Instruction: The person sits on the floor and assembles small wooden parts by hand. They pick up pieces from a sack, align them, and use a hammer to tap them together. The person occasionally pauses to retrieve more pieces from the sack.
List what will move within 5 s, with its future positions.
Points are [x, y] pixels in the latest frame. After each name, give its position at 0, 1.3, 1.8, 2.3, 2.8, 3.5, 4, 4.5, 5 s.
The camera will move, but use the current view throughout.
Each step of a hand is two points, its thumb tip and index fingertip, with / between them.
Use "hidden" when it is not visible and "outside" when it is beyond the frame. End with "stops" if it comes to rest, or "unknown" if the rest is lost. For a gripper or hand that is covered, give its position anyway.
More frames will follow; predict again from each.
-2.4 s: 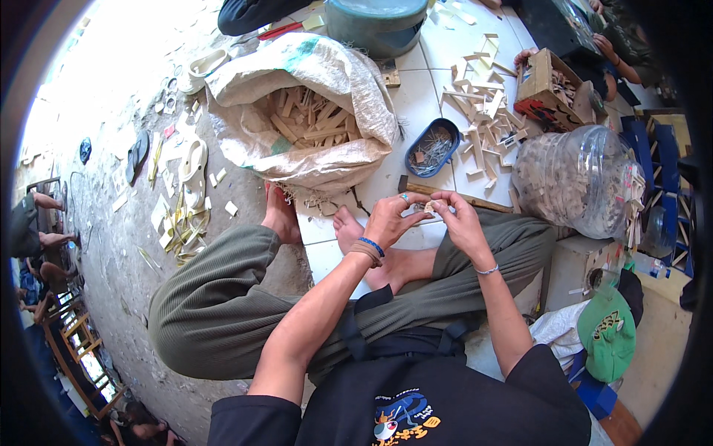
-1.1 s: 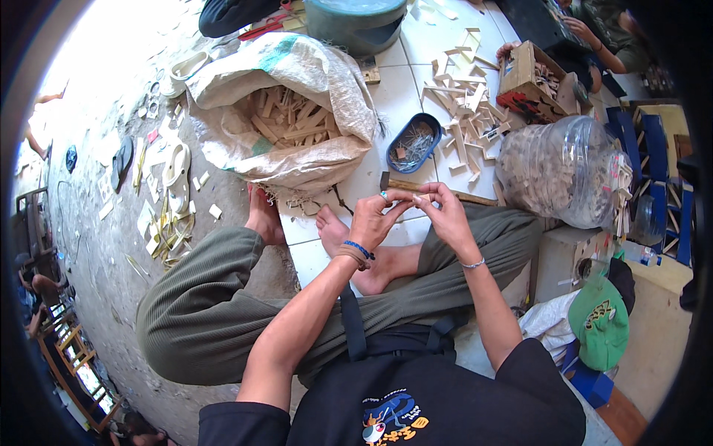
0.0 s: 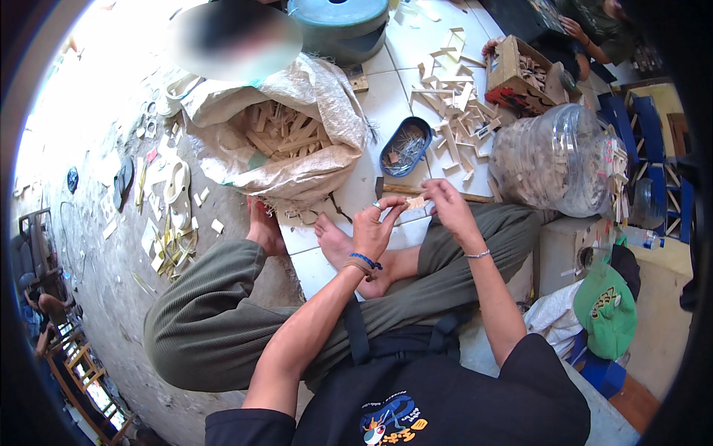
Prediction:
wooden-handled hammer: [423, 192] [458, 131] [450, 210] [428, 237] [438, 232] [438, 232] [433, 231] [444, 196] [425, 176]
left hand: [404, 207]/[403, 200] [394, 196]/[391, 191] [399, 201]/[397, 196] [404, 207]/[403, 200] [406, 209]/[405, 202] [406, 208]/[406, 201] [406, 207]/[406, 199] [407, 206]/[402, 193] [408, 213]/[403, 193]
right hand: [422, 193]/[423, 187] [455, 150]/[448, 143] [448, 237]/[462, 206] [433, 265]/[436, 236] [436, 263]/[442, 235] [435, 264]/[440, 235] [435, 264]/[440, 235] [436, 211]/[447, 204] [419, 191]/[423, 205]

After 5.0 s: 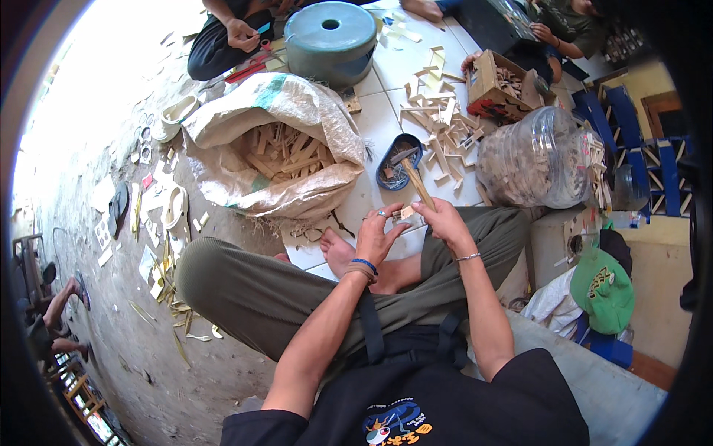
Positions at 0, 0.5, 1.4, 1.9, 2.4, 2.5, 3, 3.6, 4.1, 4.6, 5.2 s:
wooden-handled hammer: [420, 187] [401, 171] [410, 205] [414, 200] [406, 209] [413, 202] [405, 209] [442, 160] [467, 167] [460, 181] [460, 188]
small wooden strip-and-block piece: [405, 213] [388, 193] [376, 200] [378, 196] [381, 190] [377, 197] [381, 190] [387, 178] [405, 199] [440, 235] [444, 246]
left hand: [406, 224]/[400, 206] [386, 204]/[384, 189] [376, 208]/[371, 195] [376, 209]/[372, 197] [375, 209]/[371, 196] [374, 209]/[371, 197] [377, 207]/[372, 196] [403, 198]/[391, 184] [416, 232]/[421, 207] [432, 267]/[439, 254] [431, 271]/[437, 261]
right hand: [415, 202]/[420, 215] [401, 186]/[403, 182] [430, 224]/[413, 199] [430, 223]/[418, 199] [426, 227]/[411, 202] [427, 226]/[415, 200] [425, 226]/[411, 202] [435, 181]/[428, 163] [451, 213]/[435, 192] [459, 223]/[432, 226] [456, 217]/[444, 247]

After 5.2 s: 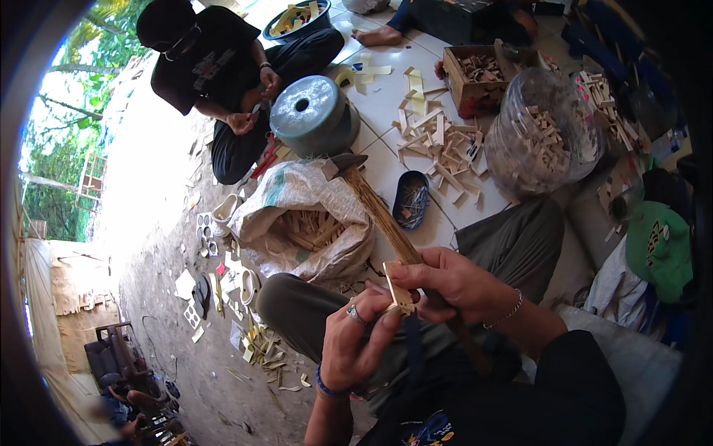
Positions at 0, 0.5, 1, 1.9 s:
wooden-handled hammer: [396, 236] [407, 228] [411, 232] [411, 241]
right hand: [392, 265]/[398, 291] [401, 253]/[399, 276] [403, 254]/[397, 275] [404, 262]/[384, 272]

